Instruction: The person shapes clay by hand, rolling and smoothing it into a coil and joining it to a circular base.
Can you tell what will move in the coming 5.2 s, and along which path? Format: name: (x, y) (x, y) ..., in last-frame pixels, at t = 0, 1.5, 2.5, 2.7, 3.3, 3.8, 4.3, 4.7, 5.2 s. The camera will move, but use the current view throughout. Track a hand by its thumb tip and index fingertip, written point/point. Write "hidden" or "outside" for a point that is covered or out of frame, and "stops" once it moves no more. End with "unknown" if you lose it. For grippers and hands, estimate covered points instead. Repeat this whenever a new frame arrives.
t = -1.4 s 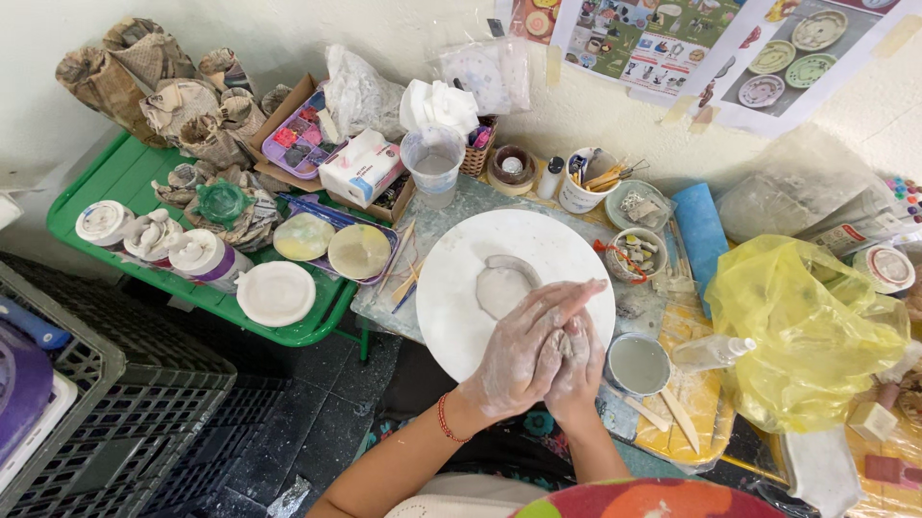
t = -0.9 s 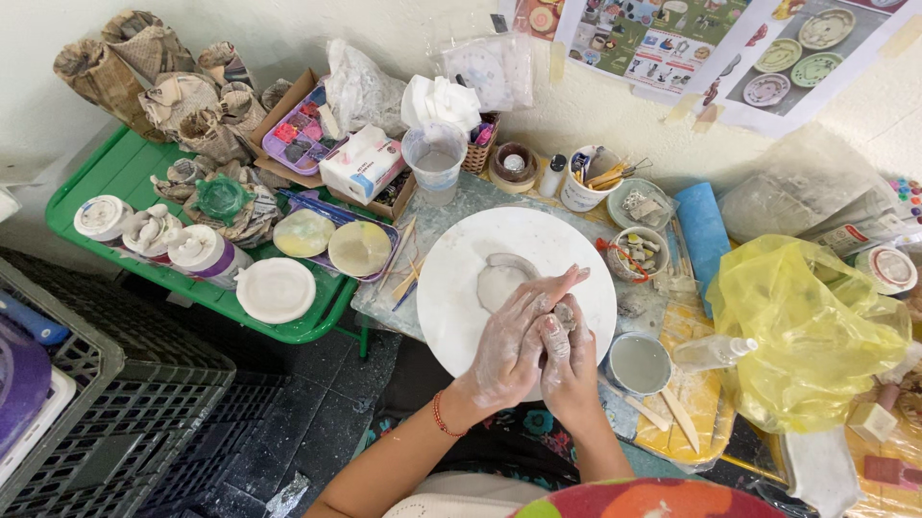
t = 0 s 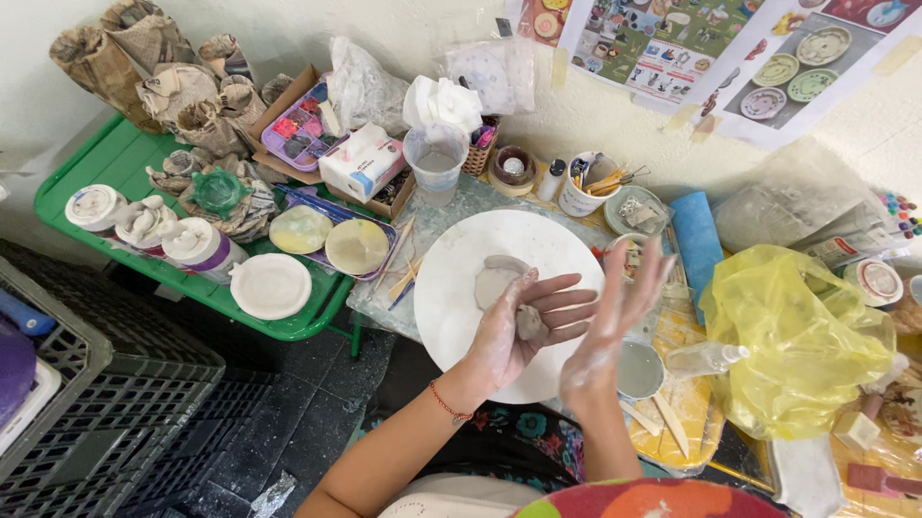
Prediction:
grey clay piece for a coil: (530, 324) hidden (472, 295) (473, 299) (475, 313) (491, 335) (523, 320) (506, 333) hidden
left hand: (530, 277)/(583, 282) (477, 254)/(550, 209) (462, 259)/(509, 192) (531, 298)/(539, 227) (461, 244)/(502, 190) (467, 280)/(547, 220) (470, 332)/(517, 231) (452, 298)/(528, 240) (459, 270)/(505, 231)
right hand: (597, 319)/(622, 240) (438, 393)/(498, 279) (489, 291)/(510, 222) (540, 266)/(557, 199) (468, 308)/(500, 233) (519, 339)/(567, 240) (578, 273)/(559, 221) (517, 285)/(502, 247) (482, 253)/(528, 209)

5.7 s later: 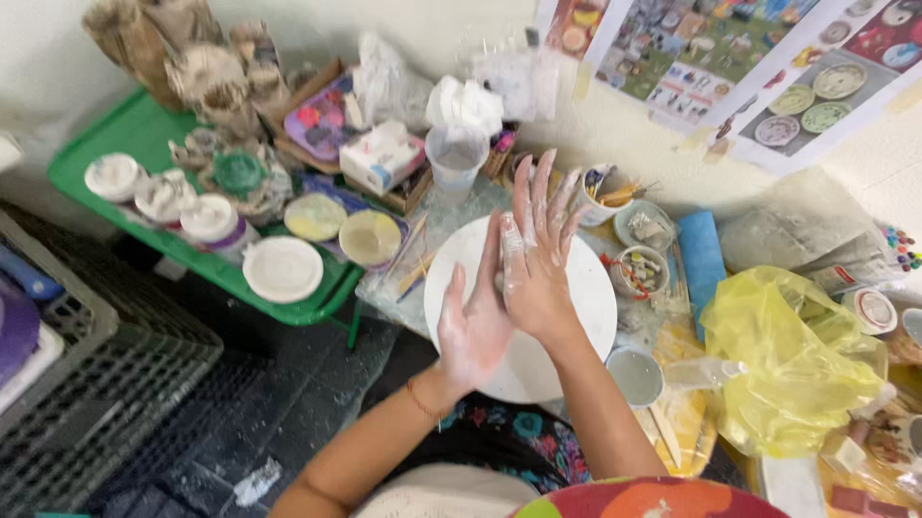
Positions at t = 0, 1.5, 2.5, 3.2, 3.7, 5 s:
left hand: (457, 251)/(520, 233) (476, 252)/(510, 227) (455, 253)/(513, 240) (509, 302)/(479, 203) (513, 273)/(489, 196) (456, 265)/(516, 238)
right hand: (493, 234)/(511, 174) (466, 248)/(484, 198) (464, 232)/(500, 178) (516, 289)/(529, 218) (528, 290)/(512, 261) (514, 267)/(566, 221)

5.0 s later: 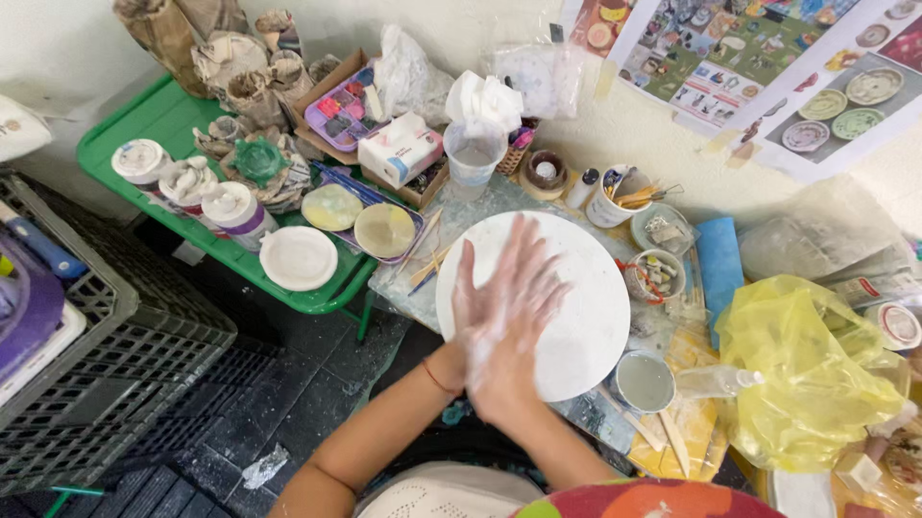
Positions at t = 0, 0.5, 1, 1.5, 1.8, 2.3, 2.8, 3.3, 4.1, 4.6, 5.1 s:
grey clay piece for a coil: hidden (552, 316) (540, 320) (529, 324) (526, 313) (579, 332) (561, 329) (561, 318) (560, 303) (545, 324) (586, 311)
left hand: (474, 253)/(536, 228) (527, 270)/(545, 215) (514, 301)/(536, 235) (506, 276)/(572, 257) (490, 255)/(558, 231) (520, 272)/(549, 237) (544, 286)/(573, 236) (514, 257)/(545, 199) (554, 276)/(567, 234) (479, 236)/(479, 285) (552, 296)/(578, 283)
right hand: (532, 257)/(589, 213) (544, 251)/(610, 201) (477, 329)/(509, 257) (575, 268)/(613, 209) (552, 353)/(579, 307) (578, 340)/(581, 313) (596, 287)/(595, 218) (542, 317)/(563, 243) (645, 261)/(614, 215) (539, 343)/(553, 326) (606, 338)/(623, 316)

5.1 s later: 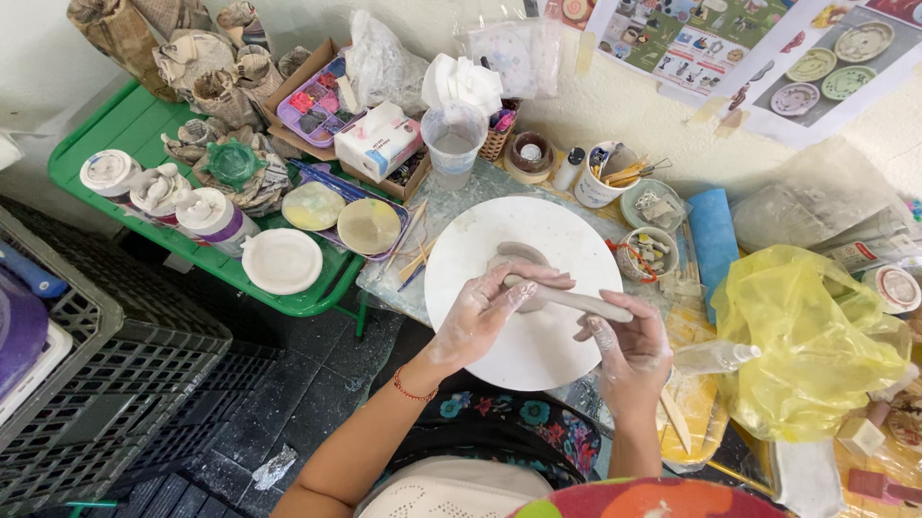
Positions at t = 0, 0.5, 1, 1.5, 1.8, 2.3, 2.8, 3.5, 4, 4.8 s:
grey clay piece for a coil: (568, 299) (570, 325) (574, 339) (565, 337) (533, 349) (513, 354) (513, 348) (518, 354) (525, 350) (517, 349)
left hand: (529, 287)/(555, 271) (533, 334)/(550, 306) (529, 352)/(543, 319) (523, 343)/(533, 320) (507, 361)/(515, 339) (495, 364)/(507, 344) (494, 355)/(499, 338) (487, 354)/(503, 337) (504, 356)/(512, 338) (495, 355)/(507, 341)
right hand: (591, 324)/(607, 300) (604, 348)/(615, 326) (609, 360)/(616, 335) (597, 357)/(602, 335) (553, 371)/(553, 345) (528, 368)/(530, 350) (530, 366)/(529, 346) (536, 370)/(535, 349) stops

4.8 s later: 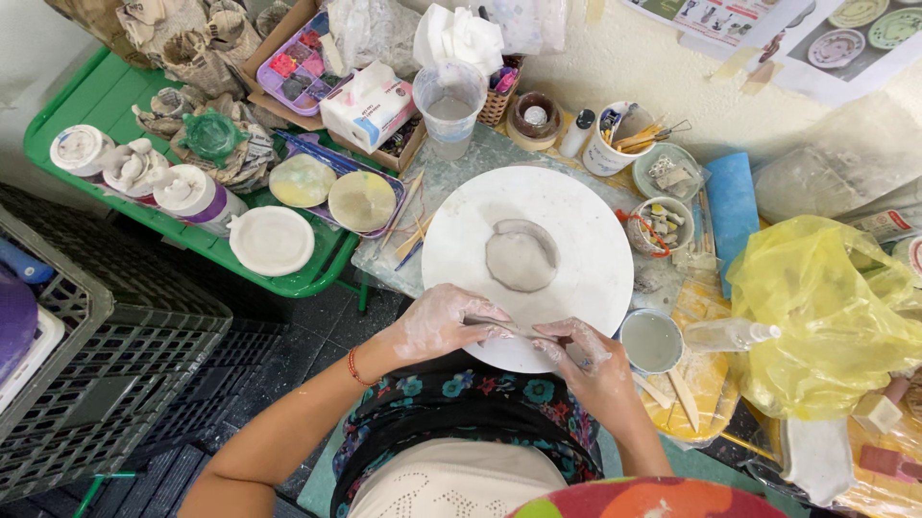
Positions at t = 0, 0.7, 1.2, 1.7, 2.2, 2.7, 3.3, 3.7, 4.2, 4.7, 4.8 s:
grey clay piece for a coil: (517, 329) (506, 297) (500, 283) (500, 280) (500, 280) (503, 281) (501, 274) (478, 271) (496, 311) (512, 296) (508, 296)
left hand: (495, 336)/(507, 321) (470, 276)/(483, 259) (470, 250)/(481, 242) (486, 237)/(503, 239) (509, 264)/(491, 211) (499, 251)/(499, 203) (496, 244)/(487, 207) (482, 249)/(480, 220) (495, 309)/(499, 253) (488, 307)/(493, 294) (486, 302)/(490, 286)
right hand: (543, 349)/(543, 330) (532, 330)/(537, 308) (522, 312)/(533, 296) (516, 318)/(528, 302) (529, 309)/(540, 292) (533, 299)/(541, 282) (528, 297)/(538, 281) (498, 325)/(507, 301) (510, 289)/(513, 274) (532, 313)/(549, 289) (533, 316)/(549, 297)

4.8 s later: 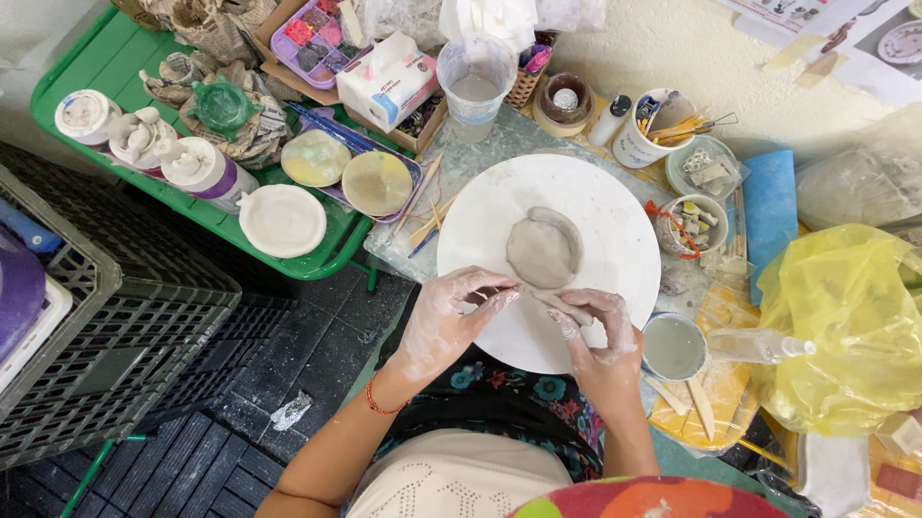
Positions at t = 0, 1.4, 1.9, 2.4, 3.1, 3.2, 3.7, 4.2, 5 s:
grey clay piece for a coil: (532, 295) (535, 342) (553, 341) (544, 320) (537, 317) (537, 316) (533, 309) (555, 323) (551, 339)
left hand: (509, 301)/(514, 284) (532, 361)/(546, 322) (533, 353)/(553, 322) (517, 332)/(536, 299) (507, 327)/(525, 302) (507, 328)/(524, 303) (520, 308)/(536, 286) (540, 347)/(546, 308) (539, 360)/(543, 321)
right hand: (556, 316)/(574, 298) (558, 353)/(566, 329) (562, 351)/(569, 329) (568, 334)/(577, 311) (559, 332)/(570, 307) (558, 332)/(570, 305) (549, 343)/(558, 320) (565, 341)/(577, 300) (559, 355)/(575, 323)

